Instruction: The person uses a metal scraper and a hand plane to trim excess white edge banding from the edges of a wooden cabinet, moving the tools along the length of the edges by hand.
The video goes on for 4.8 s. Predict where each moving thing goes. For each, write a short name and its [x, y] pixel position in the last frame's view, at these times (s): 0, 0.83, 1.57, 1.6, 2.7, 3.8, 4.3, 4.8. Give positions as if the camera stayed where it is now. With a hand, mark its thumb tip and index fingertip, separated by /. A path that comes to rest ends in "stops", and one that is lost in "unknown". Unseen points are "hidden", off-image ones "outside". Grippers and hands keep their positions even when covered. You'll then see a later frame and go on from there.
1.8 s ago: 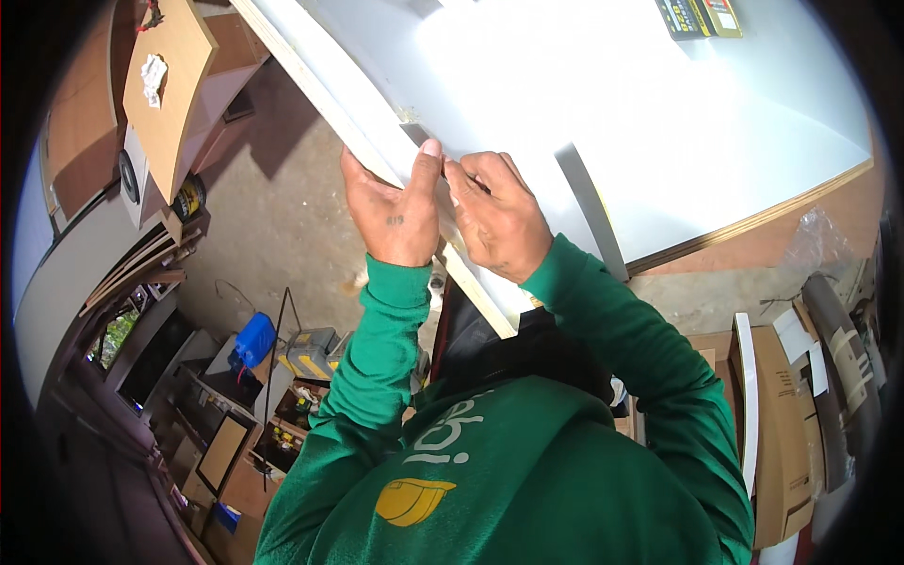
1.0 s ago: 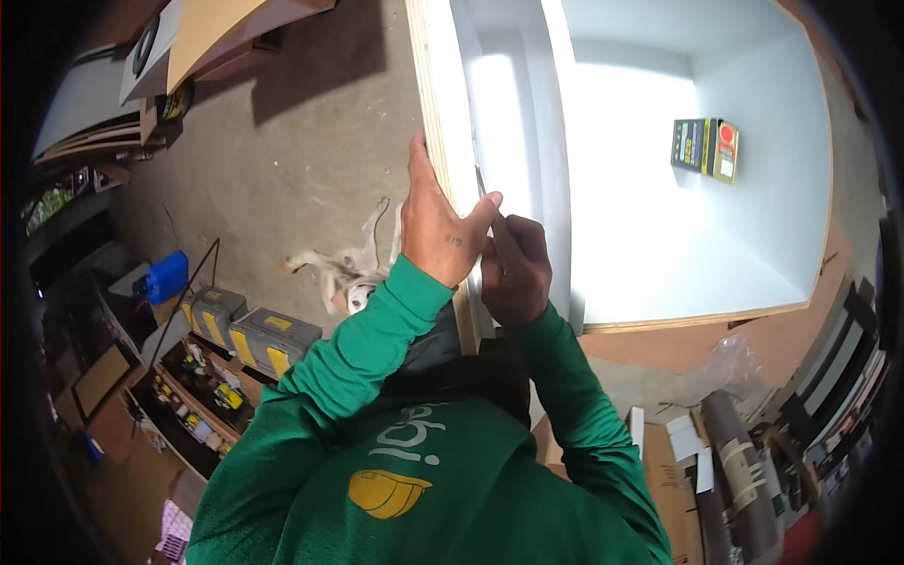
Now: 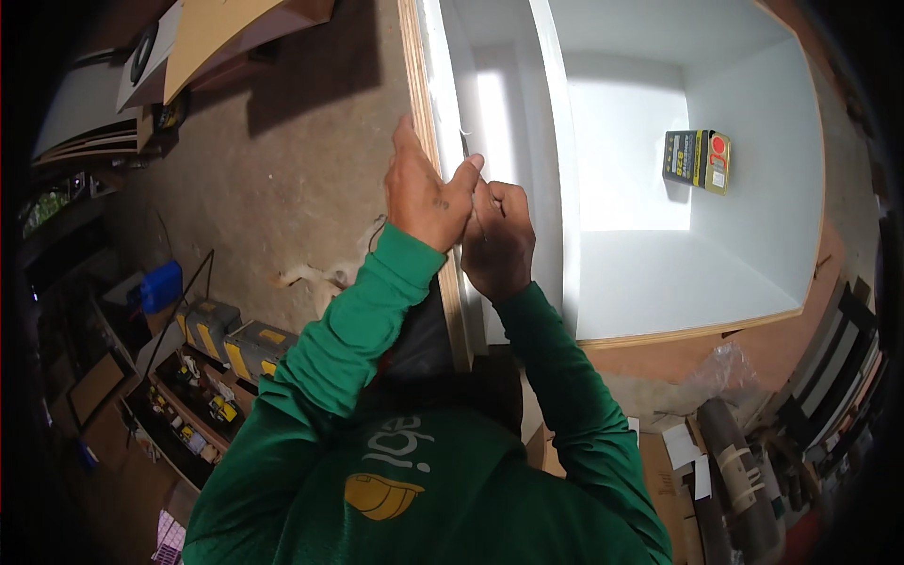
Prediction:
metal scraper with red handle: [469, 158] [473, 169] [465, 136] [465, 134] [469, 152] [462, 108] [459, 84] [466, 132]
left hand: [471, 162]/[416, 119] [479, 167]/[414, 122] [474, 139]/[421, 97] [473, 138]/[421, 98] [474, 154]/[421, 99] [474, 108]/[413, 71] [466, 87]/[414, 69] [472, 129]/[419, 85]
right hand: [464, 219]/[475, 177] [479, 213]/[478, 182] [470, 194]/[473, 160] [470, 192]/[472, 159] [475, 214]/[477, 175] [479, 163]/[475, 132] [473, 139]/[468, 110] [476, 184]/[472, 152]

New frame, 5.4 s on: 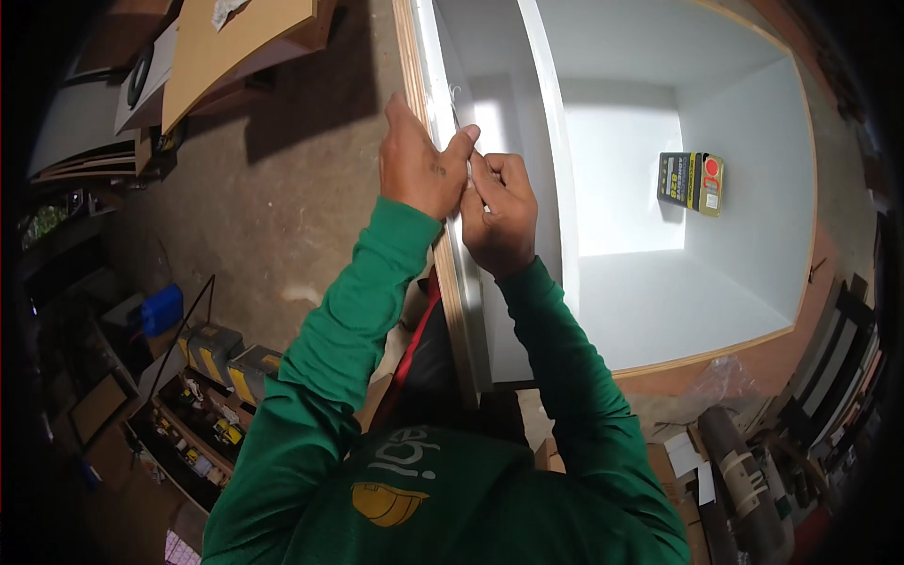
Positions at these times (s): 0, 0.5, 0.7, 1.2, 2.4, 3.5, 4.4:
metal scraper with red handle: [459, 129] [474, 202] [481, 258] [475, 227] [467, 174] [471, 191] [469, 176]
left hand: [470, 130]/[414, 101] [482, 200]/[420, 146] [497, 266]/[428, 210] [481, 226]/[438, 184] [479, 179]/[444, 138] [473, 164]/[439, 138] [474, 178]/[427, 123]
right hand: [475, 187]/[471, 155] [488, 249]/[481, 224] [489, 303]/[488, 277] [483, 275]/[484, 246] [477, 236]/[477, 202] [477, 227]/[472, 192] [480, 236]/[477, 202]

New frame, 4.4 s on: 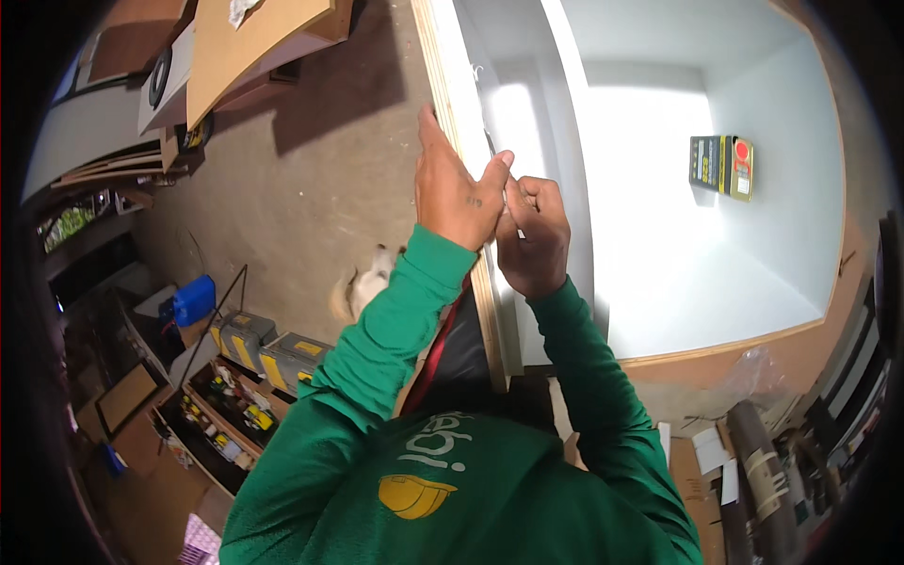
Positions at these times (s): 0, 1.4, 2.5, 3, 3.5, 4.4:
metal scraper with red handle: [494, 154] [492, 147] [489, 118] [493, 134] [481, 101] [515, 242]
left hand: [499, 156]/[448, 103] [494, 144]/[444, 96] [497, 123]/[440, 75] [502, 138]/[436, 88] [491, 106]/[429, 71] [532, 239]/[437, 169]
right hand: [508, 215]/[504, 180] [506, 202]/[500, 171] [509, 174]/[501, 141] [511, 193]/[502, 159] [502, 154]/[490, 131] [529, 277]/[526, 253]

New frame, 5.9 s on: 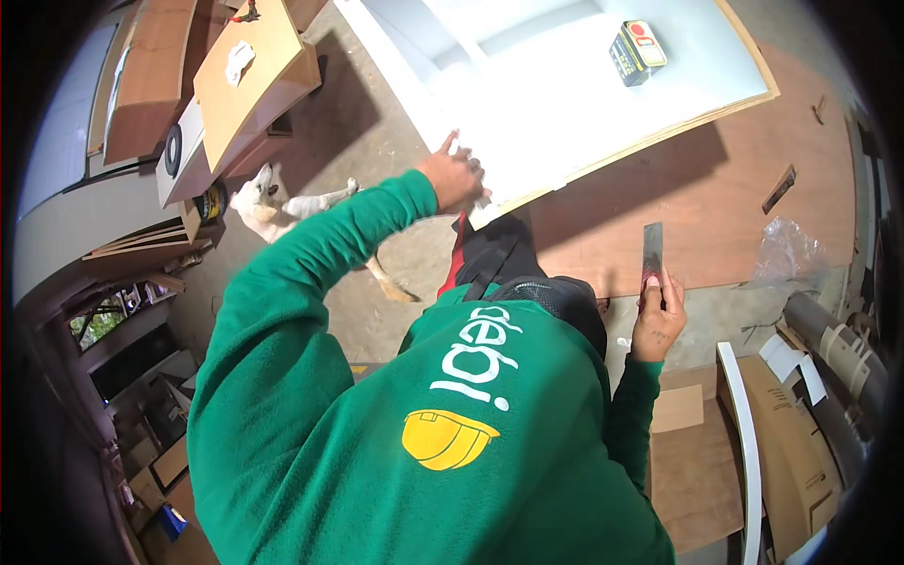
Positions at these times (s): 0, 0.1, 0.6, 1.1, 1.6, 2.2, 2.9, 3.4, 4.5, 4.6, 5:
metal scraper with red handle: [651, 260] [652, 256] [623, 255] [653, 283] [706, 275] [672, 292] [629, 354] [618, 342] [705, 369] [718, 363] [750, 274]
left hand: [477, 194]/[472, 174] [495, 228]/[494, 217] [579, 259]/[597, 227] [615, 273]/[617, 285] [546, 214]/[534, 228] [411, 61]/[370, 77] [400, 59]/[371, 61] [401, 76]/[371, 75] [630, 120]/[627, 98] [632, 123]/[630, 100] [657, 135]/[656, 98]
right hand: [653, 280]/[656, 264] [655, 277]/[658, 262] [627, 254]/[624, 233] [691, 261]/[675, 222] [758, 216]/[744, 222] [675, 242]/[670, 252] [635, 302]/[632, 308] [620, 331]/[622, 331] [703, 366]/[705, 361] [717, 365]/[714, 363] [739, 289]/[734, 286]

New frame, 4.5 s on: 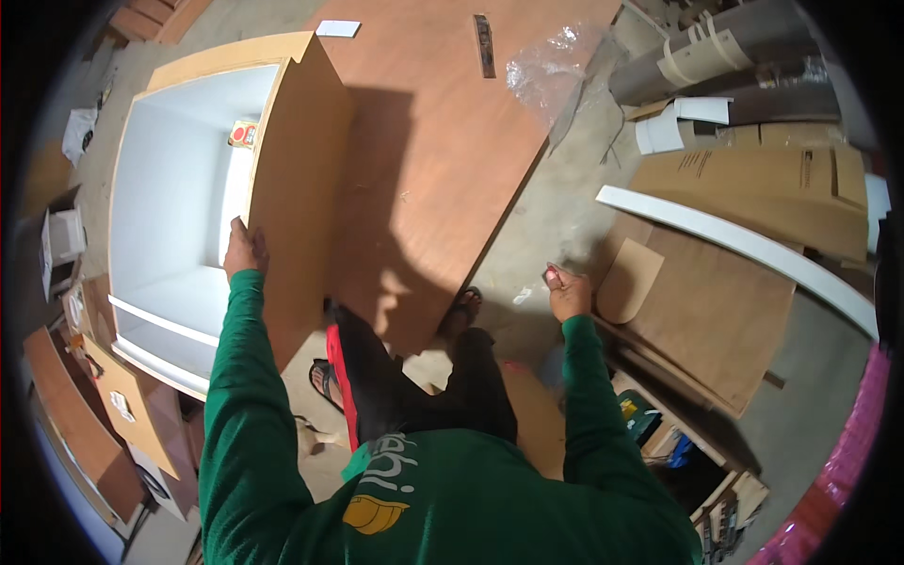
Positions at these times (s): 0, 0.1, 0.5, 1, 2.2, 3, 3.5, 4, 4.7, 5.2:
metal scraper with red handle: [551, 277] [556, 256] [504, 149] [430, 145] [437, 131] [437, 131] [437, 131] [437, 131] [437, 131] hidden
long hand plane: [484, 45] [484, 45] [484, 45] [484, 45] outside hidden [87, 226] [121, 323] [151, 338] [153, 339]
left hand: [258, 231]/[241, 223] [261, 231]/[244, 221] [264, 227]/[236, 211] [281, 107]/[252, 92] [281, 151]/[247, 137] [244, 196]/[267, 184] [198, 426]/[211, 402] [134, 422]/[147, 404] [116, 331]/[120, 340] [120, 322]/[119, 343]
right hand: [551, 274]/[552, 264] [563, 255]/[564, 254] [512, 174]/[512, 175] [443, 152]/[443, 152] outside outside/[323, 25] [108, 231]/[135, 235] [137, 341]/[147, 328] [162, 348]/[164, 335] [160, 354]/[162, 326]

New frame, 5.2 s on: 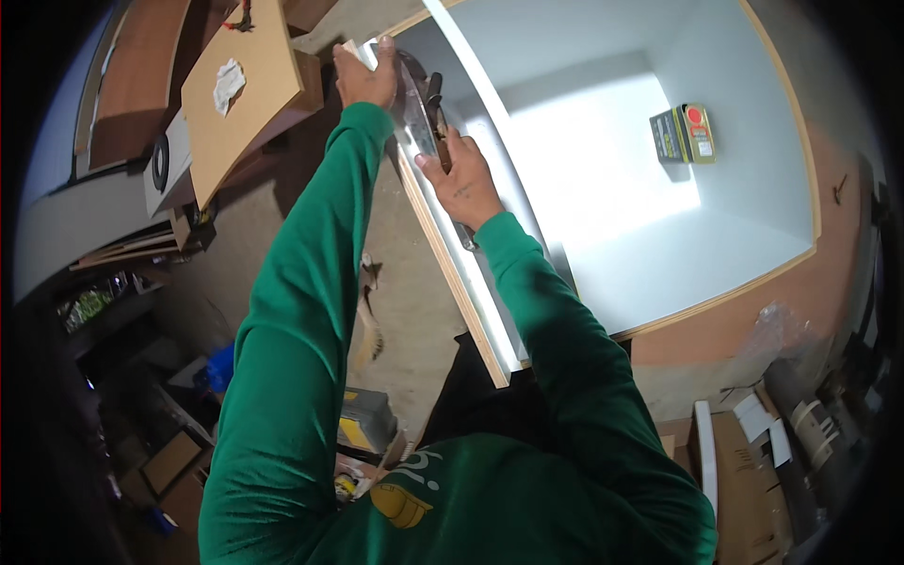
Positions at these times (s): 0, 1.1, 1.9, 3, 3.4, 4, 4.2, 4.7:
long hand plane: [428, 130] [442, 157] [467, 209] [445, 145] [433, 129] [458, 178] [464, 192] [485, 245]
left hand: [392, 40]/[335, 47] [422, 66]/[406, 56] [445, 119]/[423, 99] [417, 79]/[359, 53] [411, 57]/[352, 29] [434, 105]/[380, 61] [443, 123]/[391, 78] [473, 184]/[428, 135]
right hand: [419, 159]/[450, 129] [429, 177]/[456, 146] [455, 234]/[475, 198] [436, 171]/[446, 147] [418, 148]/[430, 132] [440, 201]/[457, 168] [449, 223]/[474, 181] [479, 282]/[501, 238]

